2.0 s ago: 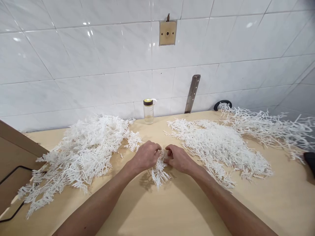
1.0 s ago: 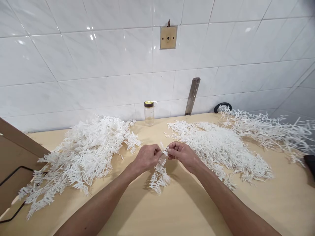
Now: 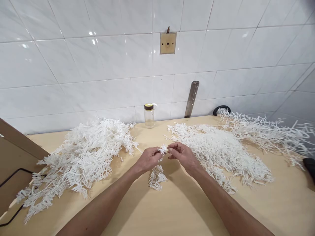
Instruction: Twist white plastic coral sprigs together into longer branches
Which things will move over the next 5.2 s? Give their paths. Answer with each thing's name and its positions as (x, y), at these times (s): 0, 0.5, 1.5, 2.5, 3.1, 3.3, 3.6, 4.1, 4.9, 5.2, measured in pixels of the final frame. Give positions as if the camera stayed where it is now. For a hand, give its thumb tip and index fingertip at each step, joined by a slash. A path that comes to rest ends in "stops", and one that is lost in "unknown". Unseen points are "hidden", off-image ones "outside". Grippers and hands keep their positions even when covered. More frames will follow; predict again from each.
left hand: (163, 155)/(163, 159) (165, 150)/(162, 156) (167, 153)/(163, 153) (165, 151)/(162, 157) (165, 149)/(161, 157) (166, 150)/(162, 158) stops
right hand: (169, 149)/(169, 148) (170, 148)/(169, 150) (169, 148)/(169, 154) (170, 150)/(169, 149) (169, 151)/(167, 151) (170, 151)/(167, 152) (171, 153)/(168, 154) (177, 148)/(177, 151) (165, 153)/(166, 157) (165, 153)/(167, 157)

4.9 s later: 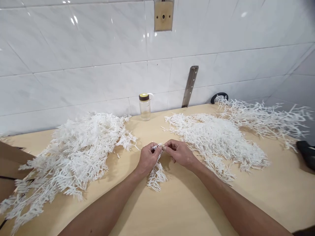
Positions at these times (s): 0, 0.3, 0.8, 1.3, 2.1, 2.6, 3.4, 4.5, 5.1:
right hand: (164, 147)/(164, 150) (164, 147)/(165, 150) (164, 147)/(164, 149) (165, 149)/(165, 152) (165, 149)/(166, 152) (174, 145)/(175, 146) (165, 149)/(163, 151) (165, 151)/(165, 154) (181, 143)/(180, 141)

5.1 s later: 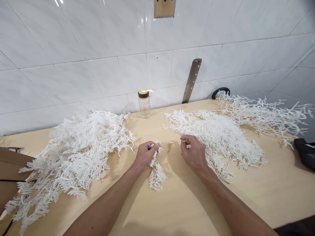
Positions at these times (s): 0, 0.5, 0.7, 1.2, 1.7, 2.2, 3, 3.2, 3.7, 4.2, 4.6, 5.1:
right hand: (182, 142)/(180, 140) (163, 150)/(163, 151) (163, 151)/(163, 153) (163, 151)/(165, 154) (163, 151)/(165, 154) (165, 154)/(167, 157) (184, 140)/(185, 142) (189, 140)/(188, 138) (166, 152)/(163, 154) (166, 152)/(165, 155) stops

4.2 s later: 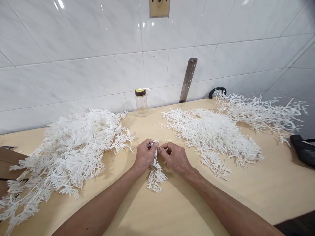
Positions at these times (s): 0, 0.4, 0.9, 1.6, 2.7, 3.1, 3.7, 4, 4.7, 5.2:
white plastic coral sprig: (156, 168) (155, 170) (155, 169) (152, 165) (153, 168) (151, 167) (150, 179) (150, 179) (158, 170) (158, 169)
left hand: (158, 143)/(156, 147) (159, 147)/(157, 147) (158, 146)/(156, 147) (158, 142)/(154, 143) (159, 145)/(156, 146) (159, 144)/(155, 145) (165, 159)/(165, 151) (168, 160)/(166, 151) (162, 153)/(160, 152) (163, 149)/(161, 155)
right hand: (162, 149)/(161, 152) (162, 149)/(163, 152) (162, 149)/(162, 153) (179, 142)/(178, 141) (161, 151)/(162, 155) (168, 144)/(169, 146) (165, 152)/(162, 148) (167, 153)/(164, 154) (170, 144)/(167, 144) (168, 144)/(165, 144)

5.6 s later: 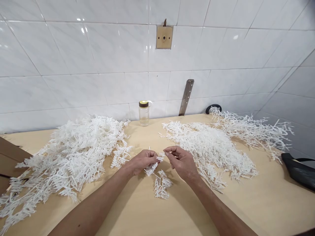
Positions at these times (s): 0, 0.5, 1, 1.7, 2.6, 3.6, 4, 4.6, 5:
white plastic coral sprig: (158, 174) (156, 172) (154, 176) (155, 176) (155, 176) (155, 179) stops
left hand: (163, 161)/(158, 163) (162, 155)/(158, 157) (161, 155)/(158, 158) (161, 156)/(163, 157) (161, 151)/(160, 155) (161, 156)/(157, 163) (161, 158)/(159, 164) (162, 155)/(158, 161) (163, 156)/(161, 161)
right hand: (166, 153)/(166, 153) (167, 151)/(166, 155) (166, 154)/(165, 154) (165, 154)/(166, 160) (161, 155)/(162, 157) (166, 156)/(164, 158) (167, 158)/(164, 159) (184, 147)/(183, 146) (164, 154)/(164, 160)

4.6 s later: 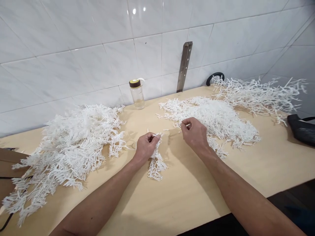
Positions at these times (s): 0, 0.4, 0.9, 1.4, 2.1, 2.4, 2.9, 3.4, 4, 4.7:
right hand: (183, 125)/(182, 124) (161, 135)/(163, 141) (163, 137)/(163, 141) (181, 125)/(181, 123) (162, 138)/(161, 139) (163, 136)/(162, 139) (164, 137)/(162, 139) (164, 138)/(162, 141) (165, 140)/(163, 144) (167, 141)/(167, 144)

